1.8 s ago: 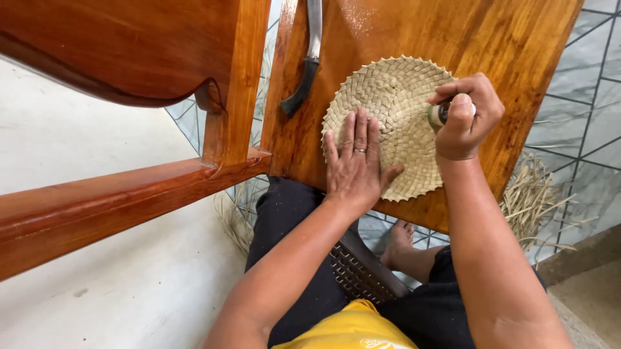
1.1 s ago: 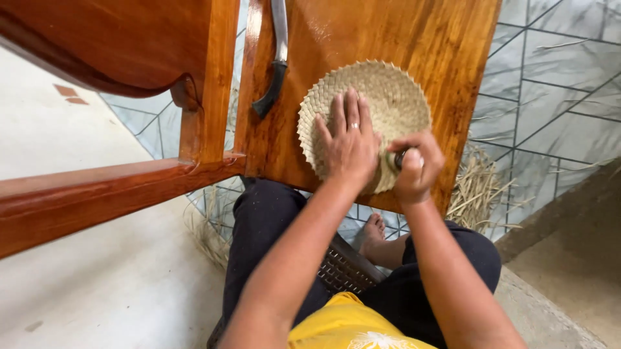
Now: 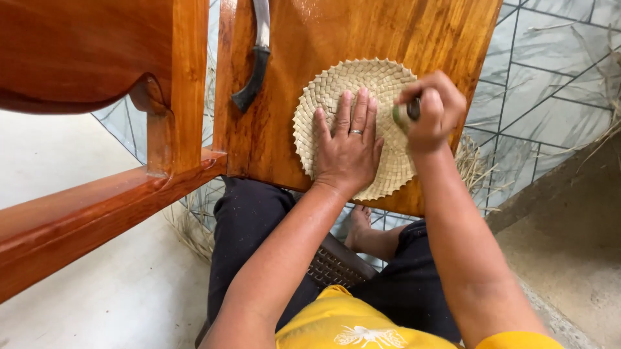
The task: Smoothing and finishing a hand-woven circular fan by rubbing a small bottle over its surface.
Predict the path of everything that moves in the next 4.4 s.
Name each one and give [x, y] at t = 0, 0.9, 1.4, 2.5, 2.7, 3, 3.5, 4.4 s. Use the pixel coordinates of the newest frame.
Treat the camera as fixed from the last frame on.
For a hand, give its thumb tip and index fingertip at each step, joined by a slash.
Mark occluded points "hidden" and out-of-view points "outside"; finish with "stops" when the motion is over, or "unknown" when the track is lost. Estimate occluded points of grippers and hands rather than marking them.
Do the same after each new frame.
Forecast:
round woven straw fan: [360, 129] [373, 158] [375, 145] [389, 129] stops
small brown bottle with white cap and green label: [408, 112] [424, 183] [420, 149] [426, 168] stops
left hand: [384, 139]/[374, 99] [359, 155]/[375, 131] [392, 154]/[382, 117] [394, 101]/[395, 83] [395, 89]/[396, 91] [391, 69]/[394, 81] [419, 203]/[407, 215] [322, 96]/[319, 83]
right hand: [430, 88]/[405, 95] [447, 178]/[419, 165] [441, 139]/[413, 138] [438, 163]/[417, 152] [439, 165]/[417, 153] [447, 162]/[420, 153] stops

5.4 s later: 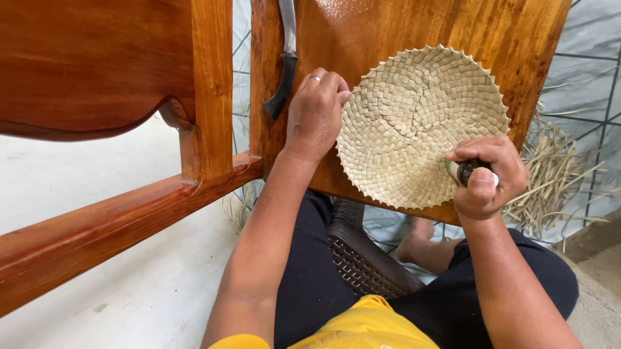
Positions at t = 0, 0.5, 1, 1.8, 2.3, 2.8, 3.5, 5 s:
left hand: [348, 93]/[343, 96] [326, 111]/[324, 105] [330, 129]/[335, 131] [400, 133]/[422, 102] [418, 105]/[418, 92] [419, 96]/[410, 96] [406, 105]/[411, 90] [369, 193]/[367, 198]
right hand: [486, 168]/[459, 154] [485, 169]/[458, 154] [485, 170]/[460, 153] [485, 172]/[458, 154] [476, 177]/[457, 156] [475, 179]/[458, 157] [487, 170]/[459, 155] [487, 168]/[460, 152]

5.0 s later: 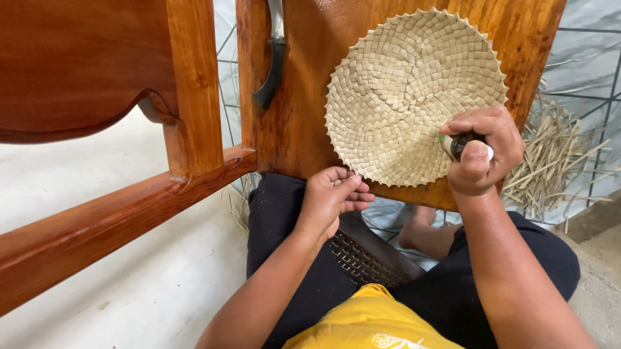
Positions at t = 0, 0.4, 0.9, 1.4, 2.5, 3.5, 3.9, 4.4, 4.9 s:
round woven straw fan: [415, 98] [415, 98] [415, 98] [415, 98] [415, 97] [411, 99] [410, 98] [411, 97] [394, 109]
small brown bottle with white cap and green label: [460, 145] [460, 146] [461, 147] [455, 148] [458, 141] [467, 129] [482, 49] [487, 55] [438, 171]
left hand: [361, 177]/[359, 182] [358, 178]/[354, 182] [383, 236]/[357, 246] [397, 132]/[401, 92] [421, 121]/[432, 74] [449, 123]/[442, 74] [448, 123]/[443, 75] [449, 120]/[445, 73] [416, 129]/[417, 88]
right hand: [479, 143]/[452, 128] [480, 147]/[450, 131] [479, 148]/[451, 131] [474, 146]/[447, 129] [486, 131]/[451, 129] [498, 109]/[462, 114] [518, 15]/[479, 26] [521, 26]/[485, 35] [459, 162]/[434, 149]

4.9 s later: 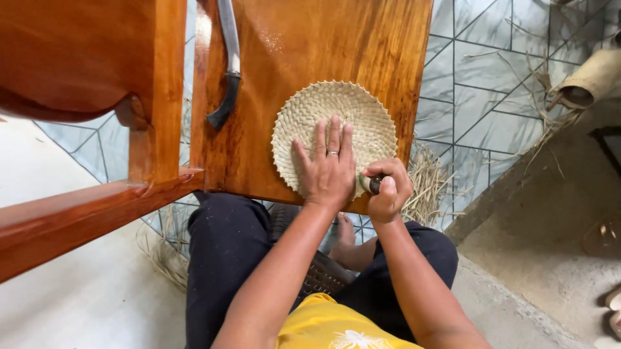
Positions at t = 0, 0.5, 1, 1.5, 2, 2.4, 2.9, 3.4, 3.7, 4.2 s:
round woven straw fan: [334, 142] [331, 141] [332, 137] [335, 134] [338, 131] [337, 130] [338, 128] [336, 125] stops
small brown bottle with white cap and green label: [374, 184] [385, 130] [387, 128] [386, 107] [387, 140] [387, 158] [386, 140] [381, 131] [378, 109] [377, 161]
left hand: [351, 157]/[350, 126] [364, 161]/[349, 127] [365, 156]/[354, 124] [367, 155]/[367, 126] [367, 154]/[367, 121] [367, 153]/[359, 118] [368, 150]/[358, 113] [379, 155]/[357, 109] [376, 154]/[359, 110] [375, 167]/[353, 117]
right hand: [388, 176]/[368, 169] [401, 112]/[378, 120] [403, 111]/[381, 115] [401, 85]/[381, 93] [403, 124]/[382, 128] [405, 147]/[384, 149] [401, 123]/[380, 128] [398, 112]/[378, 119] [390, 80]/[372, 89] [391, 144]/[371, 152]

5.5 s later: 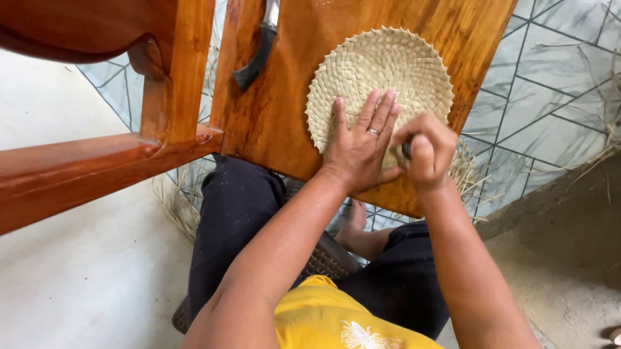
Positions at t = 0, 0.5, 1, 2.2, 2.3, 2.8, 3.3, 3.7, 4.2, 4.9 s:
small brown bottle with white cap and green label: [407, 149] [418, 140] [411, 153] [421, 140] [416, 161] [412, 162] [415, 161] [427, 124] [435, 88] [432, 118]
left hand: [401, 170]/[396, 106] [406, 170]/[398, 104] [407, 170]/[397, 105] [401, 171]/[397, 117] [403, 177]/[402, 120] [405, 181]/[408, 128] [404, 180]/[408, 128] [397, 179]/[406, 128] [398, 180]/[402, 127] [397, 181]/[394, 121]
right hand: [420, 136]/[395, 140] [436, 124]/[408, 128] [426, 143]/[399, 145] [444, 123]/[421, 125] [438, 145]/[410, 152] [435, 146]/[406, 152] [440, 155]/[411, 151] [453, 107]/[423, 112] [457, 62]/[432, 70] [459, 99]/[432, 104]

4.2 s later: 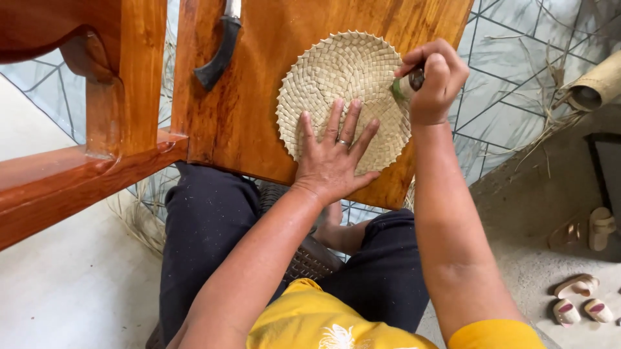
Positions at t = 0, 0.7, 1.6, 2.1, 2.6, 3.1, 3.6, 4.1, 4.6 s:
small brown bottle with white cap and green label: [409, 83] [408, 113] [410, 138] [412, 132] [400, 149] [409, 139] [459, 137] [422, 152] [424, 147]
left hand: [377, 175]/[378, 122] [376, 176]/[369, 117] [392, 180]/[383, 120] [402, 172]/[389, 111] stops
right hand: [430, 57]/[405, 65] [432, 94]/[407, 99] [428, 108]/[402, 120] [430, 99]/[405, 112] [409, 119]/[388, 131] [429, 120]/[404, 127] [492, 107]/[469, 111] [404, 146]/[408, 148] [411, 127]/[410, 134]

